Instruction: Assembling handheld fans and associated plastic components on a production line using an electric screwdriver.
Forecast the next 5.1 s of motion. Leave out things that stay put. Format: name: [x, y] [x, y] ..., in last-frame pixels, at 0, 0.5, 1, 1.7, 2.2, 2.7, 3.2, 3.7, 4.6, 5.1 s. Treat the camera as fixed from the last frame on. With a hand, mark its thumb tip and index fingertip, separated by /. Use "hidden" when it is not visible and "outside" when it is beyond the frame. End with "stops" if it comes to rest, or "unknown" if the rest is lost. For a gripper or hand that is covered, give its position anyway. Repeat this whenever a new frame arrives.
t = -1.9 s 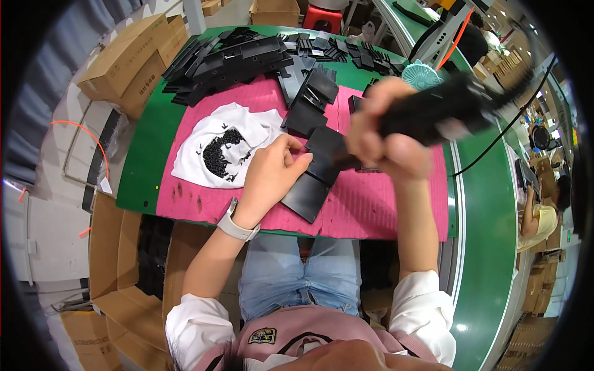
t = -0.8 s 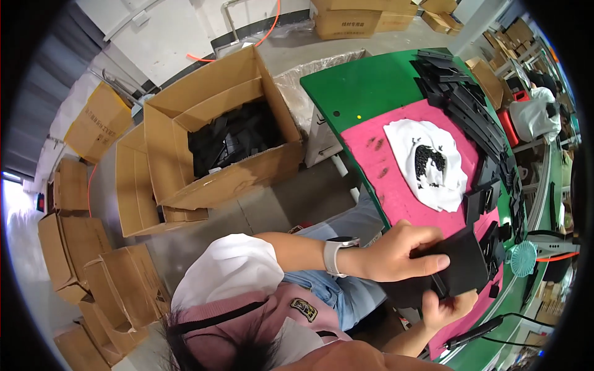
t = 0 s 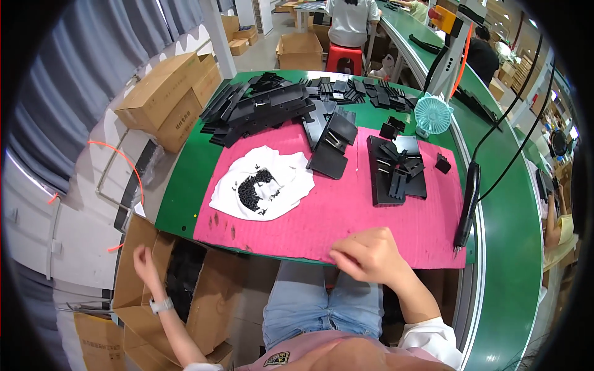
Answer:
black plastic base plate: hidden [276, 103] [357, 138] [339, 148] [310, 153] [342, 163] [348, 172] [347, 172] [349, 186] [338, 180]
small black slotted bracket: hidden hidden hidden hidden [412, 168] [417, 157] [375, 167] [361, 171] [362, 193] [348, 178]
left hand: [145, 249]/[142, 246] [259, 120]/[259, 99] [339, 157]/[349, 143] [313, 134]/[348, 135] [297, 129]/[325, 134] [336, 152]/[342, 143] [345, 163]/[343, 148] [340, 160]/[341, 146] [309, 150]/[348, 165] [335, 157]/[357, 164]
right hand: [336, 251]/[341, 249] [344, 238]/[350, 235] [397, 172]/[412, 144] [351, 175]/[349, 162] [415, 175]/[411, 158] [425, 157]/[417, 149] [391, 167]/[380, 167] [385, 165]/[373, 161] [370, 183]/[365, 169] [375, 179]/[381, 170]

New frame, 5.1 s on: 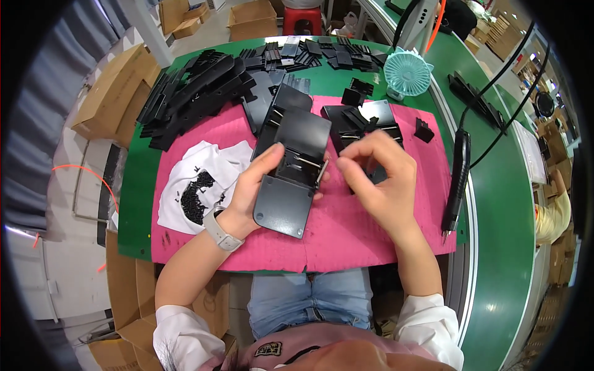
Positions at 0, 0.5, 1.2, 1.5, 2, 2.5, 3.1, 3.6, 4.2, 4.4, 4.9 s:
black plastic base plate: [292, 173] [295, 175] [306, 184] [308, 184] [301, 179] [298, 183] [310, 184] [310, 191] [311, 193] [305, 193] [306, 192]
small black slotted bracket: [304, 168] [299, 177] [303, 191] [304, 190] [301, 181] [298, 185] [305, 190] [310, 193] [314, 196] [308, 197] [309, 196]
stack of black plastic plates: [475, 100] [475, 100] [475, 100] [475, 100] [475, 100] [475, 100] [475, 100] [475, 100] [475, 100] [475, 100] [511, 152]
left hand: [284, 144]/[315, 147] [281, 155]/[308, 146] [302, 169]/[323, 156] [305, 168]/[322, 158] [280, 158]/[311, 150] [279, 162]/[308, 156] [298, 166]/[320, 164] [301, 177]/[308, 160] [310, 173]/[327, 164] [297, 173]/[316, 167] [299, 169]/[318, 169]
right hand: [338, 169]/[345, 156] [313, 190]/[319, 183] [320, 202]/[318, 197] [320, 200]/[320, 198] [315, 194]/[326, 186] [324, 191]/[325, 187] [324, 191]/[328, 189] [323, 197]/[329, 192] [494, 171]/[519, 156] [470, 152]/[499, 131] [481, 147]/[493, 139]

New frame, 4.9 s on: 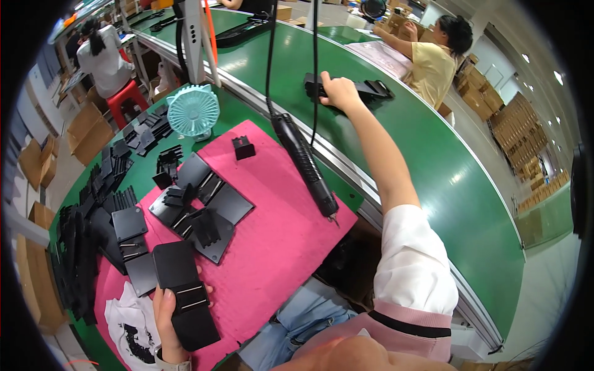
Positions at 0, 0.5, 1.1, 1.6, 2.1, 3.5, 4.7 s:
black plastic base plate: [186, 295] [191, 294] [190, 283] [204, 286] [196, 288] [186, 299] [184, 301]
small black slotted bracket: [190, 296] [197, 294] [196, 281] [210, 285] [204, 288] [192, 300] [190, 301]
stack of black plastic plates: [339, 91] [370, 104] hidden [115, 245] [122, 216] stops
black plastic base plate: hidden hidden hidden [415, 150] [415, 150] [394, 102] [167, 189]
left hand: [163, 287]/[181, 267] [174, 285]/[189, 266] [174, 270]/[189, 260] [190, 271]/[205, 263] [185, 278]/[197, 262] [169, 295]/[193, 266] [167, 292]/[178, 277]
right hand: [323, 98]/[329, 82] [362, 109]/[365, 96] [403, 148]/[433, 123] [137, 212]/[115, 216] [216, 182]/[182, 179] [396, 108]/[399, 104] [231, 130]/[233, 117]

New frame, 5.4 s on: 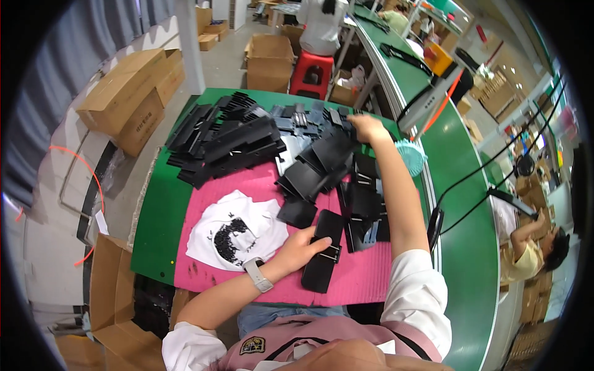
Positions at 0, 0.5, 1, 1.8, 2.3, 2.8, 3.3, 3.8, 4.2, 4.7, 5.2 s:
black electric screwdriver: [434, 227] [434, 227] [434, 227] [434, 227] [434, 227] [434, 227] [434, 227] [428, 236] [430, 249] [410, 255] [404, 251]
black plastic base plate: [323, 250] [321, 247] [316, 250] [314, 240] [317, 243] [318, 255] stops
small black cover piece: [353, 122] [361, 128] [324, 244] [323, 239] [324, 245] [321, 254] stops
left hand: [327, 239]/[327, 239] [323, 233]/[328, 234] [315, 228]/[323, 222] [308, 220]/[314, 217] [322, 236]/[322, 219] [240, 234]/[232, 225] [227, 223]/[225, 222] [283, 227]/[282, 224] [331, 238]/[333, 235] [329, 248]/[329, 244] [325, 236]/[325, 244]
right hand: [359, 131]/[347, 120] [354, 132]/[351, 120] [340, 260]/[344, 256] [332, 250]/[335, 234] [327, 256]/[329, 241] [331, 265]/[329, 251] [430, 235]/[442, 228] [425, 233]/[426, 221] [466, 270]/[462, 227] [445, 278]/[441, 238] [445, 267]/[435, 233]

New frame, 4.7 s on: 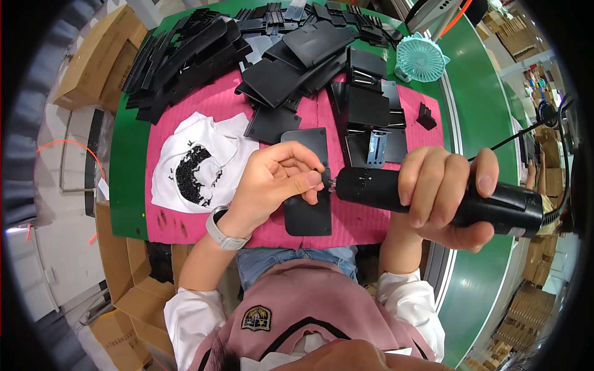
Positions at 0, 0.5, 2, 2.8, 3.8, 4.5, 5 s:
black electric screwdriver: [436, 198] [428, 189] [415, 190] [423, 183] [384, 199] [365, 190] [466, 201]
black plastic base plate: [306, 183] [306, 183] [308, 183] [306, 182] [315, 185] [316, 185] [328, 183]
small black cover piece: [316, 183] [316, 183] [316, 182] [318, 180] [317, 186] [317, 186] [336, 180]
left hand: [316, 175]/[317, 168] [309, 157]/[311, 168] [307, 177]/[298, 178] [317, 193]/[319, 188] [306, 171]/[293, 144] [303, 170]/[291, 147] [335, 180]/[308, 155]
right hand: [487, 252]/[492, 182] [490, 233]/[483, 171] [377, 221]/[389, 166] [484, 209]/[471, 155] [362, 230]/[378, 170] [310, 215]/[329, 167] [449, 199]/[458, 168]

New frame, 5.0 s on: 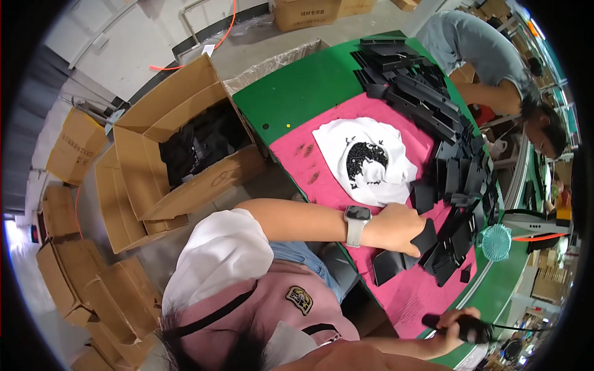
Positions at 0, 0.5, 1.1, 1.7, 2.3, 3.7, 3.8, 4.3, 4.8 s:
black electric screwdriver: [459, 327] [445, 318] stops
black plastic base plate: [405, 252] [424, 269] [411, 258] [394, 250] [272, 129] hidden hidden hidden hidden
small black cover piece: [409, 255] [422, 272] [411, 254] hidden hidden hidden hidden hidden hidden
black plastic base plate: hidden hidden [466, 178] [466, 178] [466, 178] [466, 178] [470, 179] [500, 184] [480, 240]
left hand: [413, 255]/[413, 227] [436, 250]/[447, 250] [429, 232]/[434, 236] [394, 261]/[402, 244] [262, 134]/[291, 123] [463, 193]/[472, 162] [460, 191]/[466, 165] [488, 166]/[478, 169] [457, 209]/[459, 218]
right hand: [454, 319]/[468, 309] [420, 288]/[448, 282] [399, 254]/[414, 249] [380, 271]/[387, 271] [422, 287]/[418, 286] [393, 256]/[396, 268] [392, 256]/[396, 268] [399, 257]/[401, 268] [461, 246]/[474, 236]

